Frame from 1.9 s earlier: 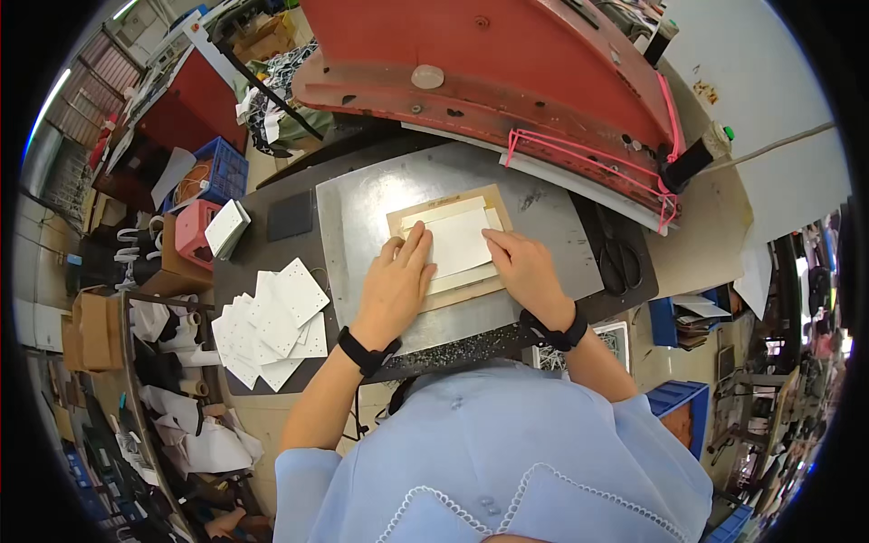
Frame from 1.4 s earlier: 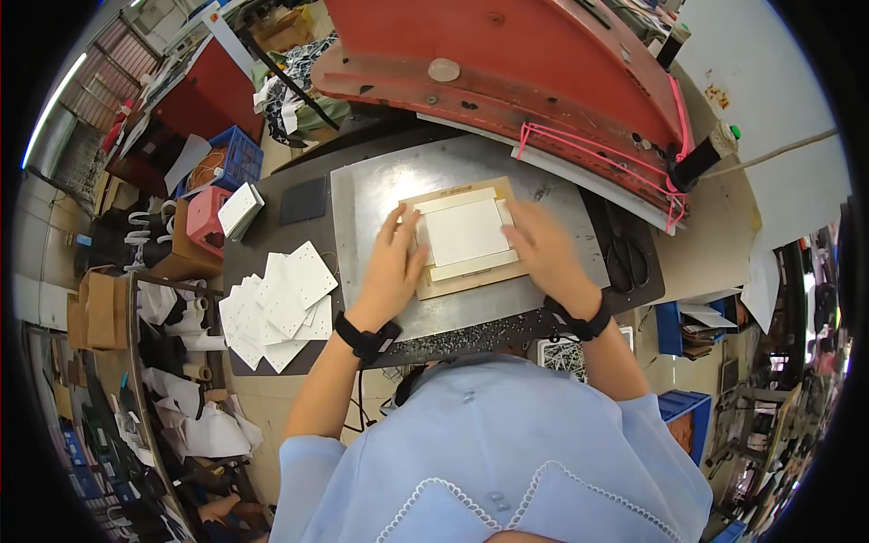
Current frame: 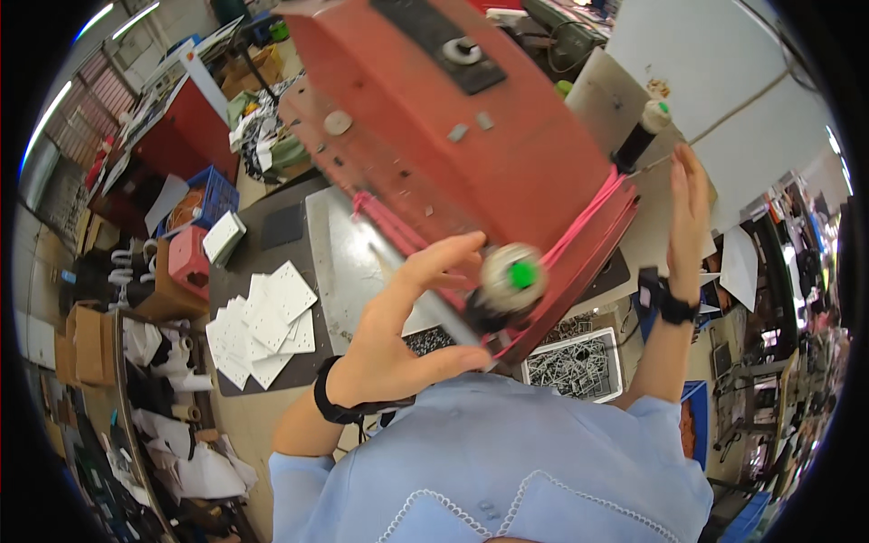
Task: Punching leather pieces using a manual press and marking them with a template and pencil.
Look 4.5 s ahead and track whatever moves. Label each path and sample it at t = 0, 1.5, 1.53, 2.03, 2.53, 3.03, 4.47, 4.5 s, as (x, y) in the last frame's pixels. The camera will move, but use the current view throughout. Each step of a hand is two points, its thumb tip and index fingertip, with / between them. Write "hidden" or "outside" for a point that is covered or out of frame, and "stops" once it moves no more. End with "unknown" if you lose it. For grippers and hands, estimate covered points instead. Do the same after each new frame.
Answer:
red press swing head: (468, 156) (430, 191) (437, 185) (478, 137) (477, 90) stops
white-backed leather piece: (422, 242) (422, 242) (422, 242) (422, 242) (432, 239) (426, 229) (283, 307) (283, 307)
thin leather offcut: hidden hidden hidden hidden hidden (462, 232) (603, 310) (598, 309)
left hand: (488, 362)/(465, 239) (300, 381)/(354, 315) (336, 395)/(368, 303) (426, 299)/(422, 272) (430, 262)/(423, 238) (424, 251)/(425, 226) (282, 228)/(277, 230) (278, 227)/(274, 230)
right hand: (675, 166)/(676, 143) (646, 146)/(605, 136) (654, 140)/(616, 129) (647, 208)/(586, 185) (582, 188)/(592, 164) (466, 251)/(465, 236) (619, 316)/(621, 298) (611, 311)/(612, 294)

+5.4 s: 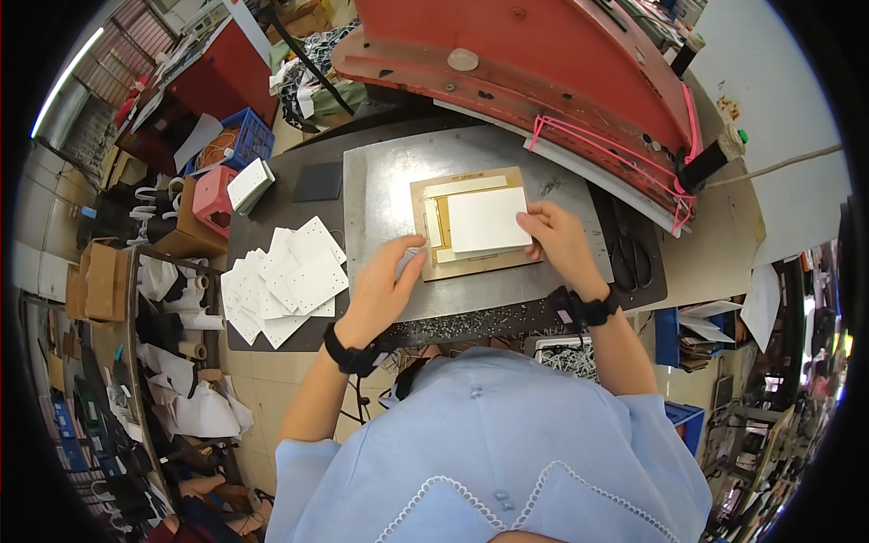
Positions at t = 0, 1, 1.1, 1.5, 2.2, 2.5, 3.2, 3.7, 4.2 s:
red press swing head: (550, 65) (550, 65) (550, 65) (550, 65) (547, 88) (537, 129) (474, 167) (471, 163) (501, 149)
white-backed leather piece: (487, 220) (475, 216) (475, 216) (466, 221) (466, 221) (466, 221) hidden hidden hidden
left hand: (421, 259)/(419, 243) (445, 245)/(442, 214) (444, 244)/(443, 212) (383, 229)/(376, 199) (475, 319)/(491, 293) (530, 352)/(550, 285) (264, 344)/(328, 270) (331, 336)/(362, 314) (404, 389)/(438, 295)
right hand: (522, 217)/(519, 220) (510, 217)/(505, 209) (507, 220)/(503, 211) (685, 169)/(701, 164) (668, 203)/(707, 177) (675, 279)/(703, 226) (731, 191)/(693, 154) (715, 203)/(690, 203) (743, 167)/(710, 142)

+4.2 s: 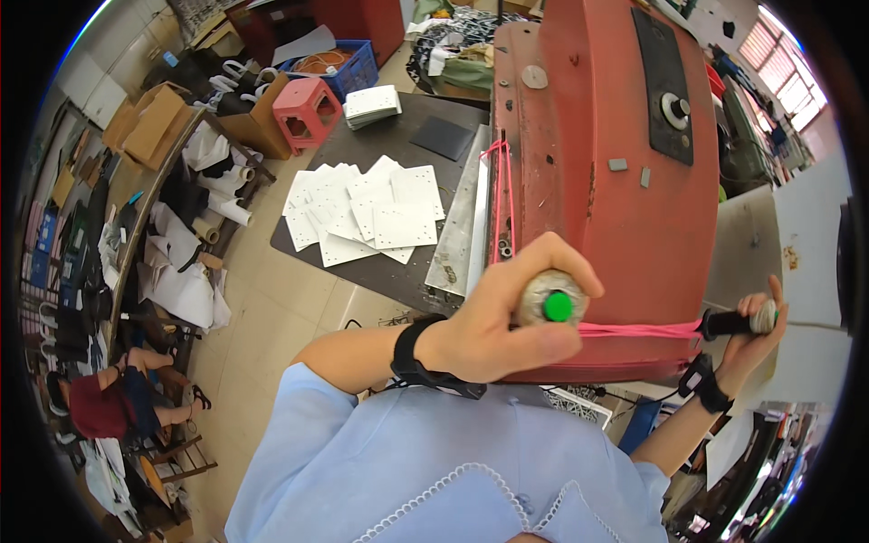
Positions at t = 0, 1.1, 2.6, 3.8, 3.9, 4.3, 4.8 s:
red press swing head: (625, 197) (678, 154) stops
white-backed leather piece: hidden (572, 243) hidden (389, 206) stops
white-backed leather piece: (443, 137) (443, 137) (442, 135) (579, 239) stops
left hand: (572, 344)/(586, 284) (549, 251)/(565, 234) (448, 151)/(440, 143) (539, 248)/(546, 230) (540, 251)/(547, 233) (541, 249)/(547, 231) (543, 254)/(551, 224)
right hand: (785, 305)/(770, 274) (726, 302)/(744, 289) (665, 415)/(673, 405) (599, 251)/(598, 240) (600, 250)/(598, 240) (600, 252)/(596, 242) (597, 256)/(605, 243)

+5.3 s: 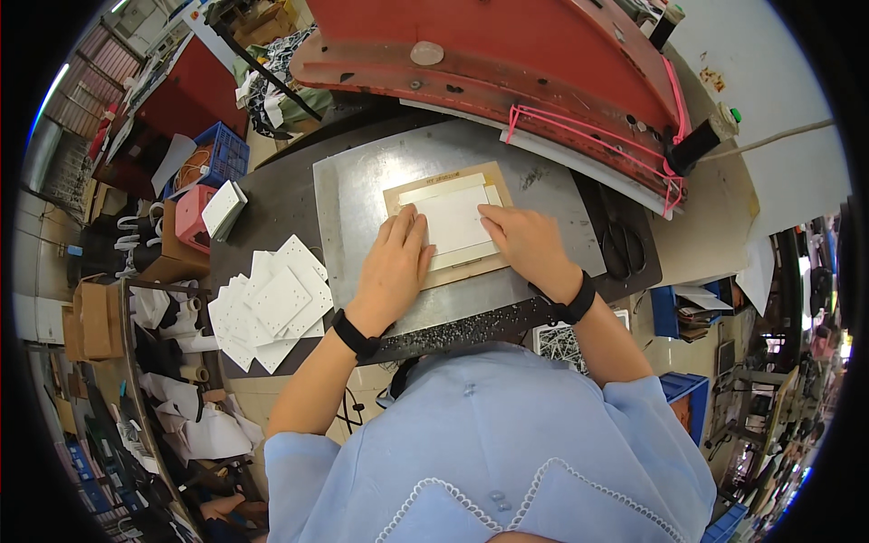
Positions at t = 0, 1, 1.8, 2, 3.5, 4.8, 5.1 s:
red press swing head: (523, 57) (535, 54) (478, 151) (446, 166) (509, 146) (523, 42) (523, 42)
white-backed leather piece: (452, 220) (449, 229) (449, 229) (449, 229) (449, 229) (448, 220) (388, 251)
left hand: (428, 249)/(422, 217) (453, 348)/(458, 333) (333, 447)/(367, 343) (204, 409)/(283, 331) (568, 386)/(561, 269) (443, 255)/(426, 201) (372, 262)/(371, 249)
right hand: (489, 223)/(483, 212) (680, 135)/(699, 128) (736, 159)/(722, 119) (736, 181)/(708, 136) (763, 166)/(746, 142) (485, 230)/(495, 209) (484, 264)/(485, 241)

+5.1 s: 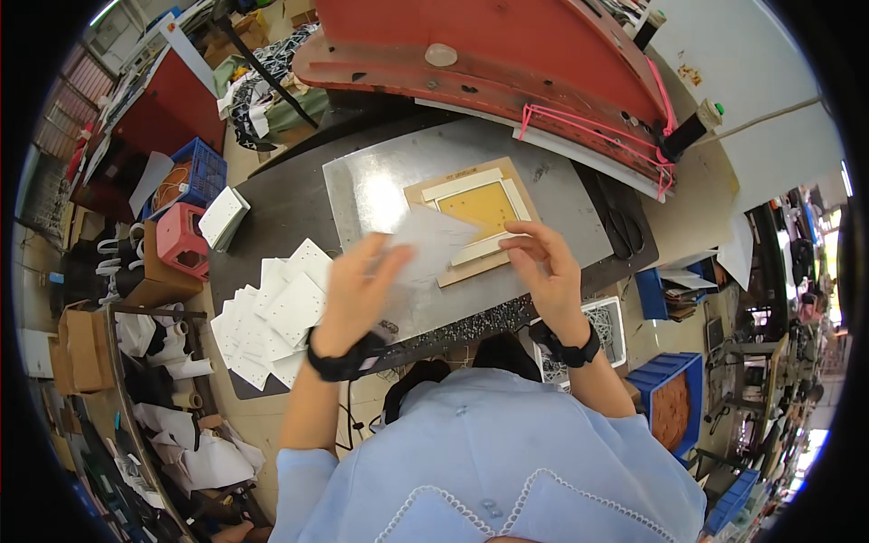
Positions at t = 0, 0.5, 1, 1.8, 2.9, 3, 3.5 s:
white-backed leather piece: (428, 242) (292, 294) (289, 297) (306, 293) (310, 299) (310, 299) hidden
white-backed leather piece: hidden hidden hidden hidden (318, 230) (298, 202) (326, 316)
thin leather offcut: (497, 236) (475, 221) (589, 294) hidden hidden hidden hidden
left hand: (403, 257)/(399, 244) (345, 323)/(326, 301) (340, 323)/(314, 306) (356, 326)/(332, 302) (361, 332)/(334, 305) (357, 332)/(333, 306) (231, 349)/(210, 340)
right hand: (515, 250)/(514, 228) (482, 239)/(484, 235) (601, 324)/(597, 317) (327, 269)/(319, 249) (317, 207)/(317, 197) (317, 193)/(323, 185) (344, 311)/(317, 267)

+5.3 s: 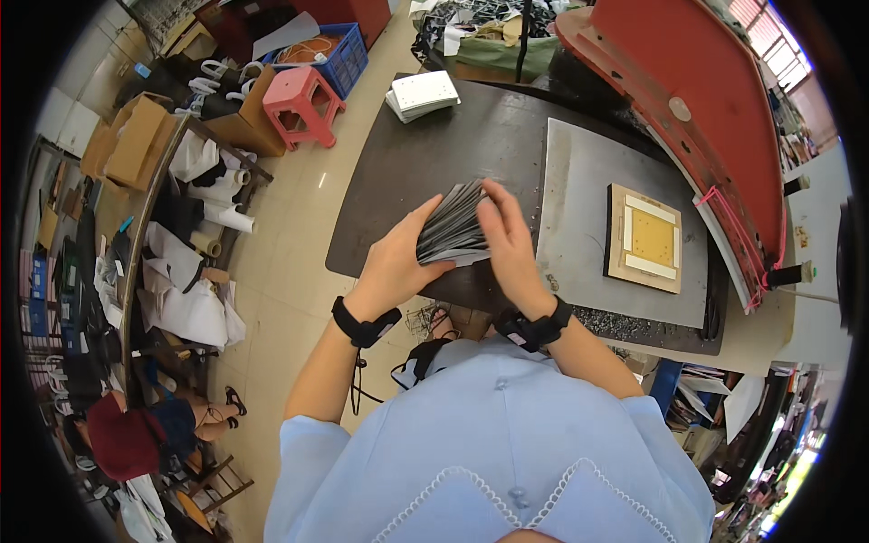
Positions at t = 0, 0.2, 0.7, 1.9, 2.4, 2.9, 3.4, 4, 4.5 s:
pile of punched leather pieces: (456, 225) (459, 231) (476, 226) (452, 230) (437, 234) (448, 230) (446, 228) (436, 244) (435, 244)
left hand: (449, 267)/(437, 200) (453, 272)/(446, 201) (459, 266)/(439, 198) (459, 249)/(406, 198) (395, 236)/(378, 213) (401, 216)/(400, 200) (422, 216)/(418, 209) (403, 236)/(371, 200) (439, 264)/(380, 207)
right hand: (480, 211)/(488, 183) (461, 214)/(486, 177) (453, 205)/(473, 171) (466, 186)/(455, 185) (450, 193)/(452, 186) (455, 194)/(455, 178) (452, 196)/(450, 193) stops

